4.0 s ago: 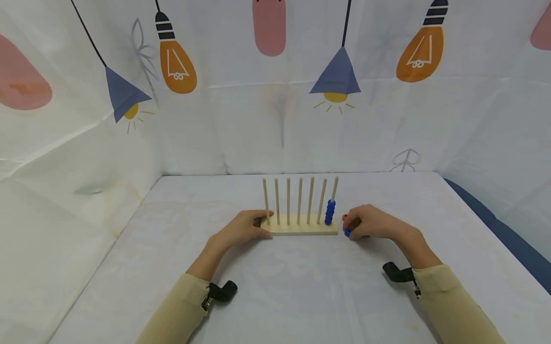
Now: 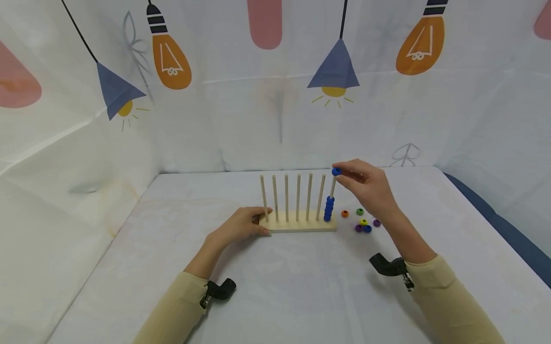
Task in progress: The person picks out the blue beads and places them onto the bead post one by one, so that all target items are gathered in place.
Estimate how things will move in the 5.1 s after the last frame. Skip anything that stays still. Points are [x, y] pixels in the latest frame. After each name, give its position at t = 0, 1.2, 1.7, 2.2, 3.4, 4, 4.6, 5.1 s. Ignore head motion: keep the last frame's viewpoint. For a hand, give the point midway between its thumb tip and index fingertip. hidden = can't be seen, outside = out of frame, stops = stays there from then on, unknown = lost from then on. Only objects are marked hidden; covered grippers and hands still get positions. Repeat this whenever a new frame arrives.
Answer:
blue bead: [336, 172] [331, 188] [330, 195] stops
right hand: [338, 173] [333, 190] [332, 197] [332, 199] [356, 219] [366, 228] [372, 230] [370, 230]

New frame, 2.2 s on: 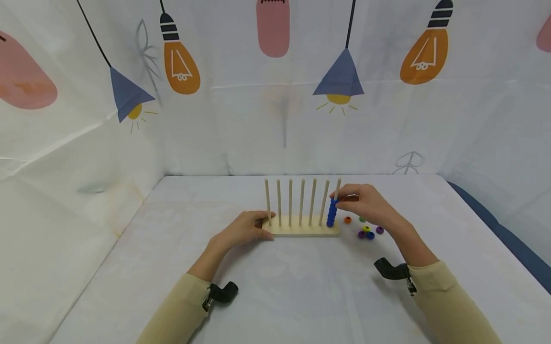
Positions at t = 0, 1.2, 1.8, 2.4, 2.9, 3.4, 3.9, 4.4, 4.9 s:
blue bead: [370, 235] [370, 235] [370, 235] [370, 235] [371, 234] [368, 232] [366, 229] [363, 222] [360, 208]
right hand: [336, 204] [359, 224] [369, 234] [375, 235] [373, 236] [370, 236] [369, 234] [365, 226] [363, 211]

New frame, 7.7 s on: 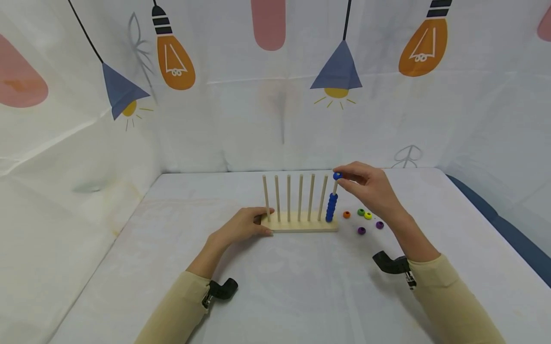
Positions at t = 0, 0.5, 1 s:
blue bead: [337, 176] [335, 184] [334, 190]
right hand: [339, 176] [338, 186] [336, 192]

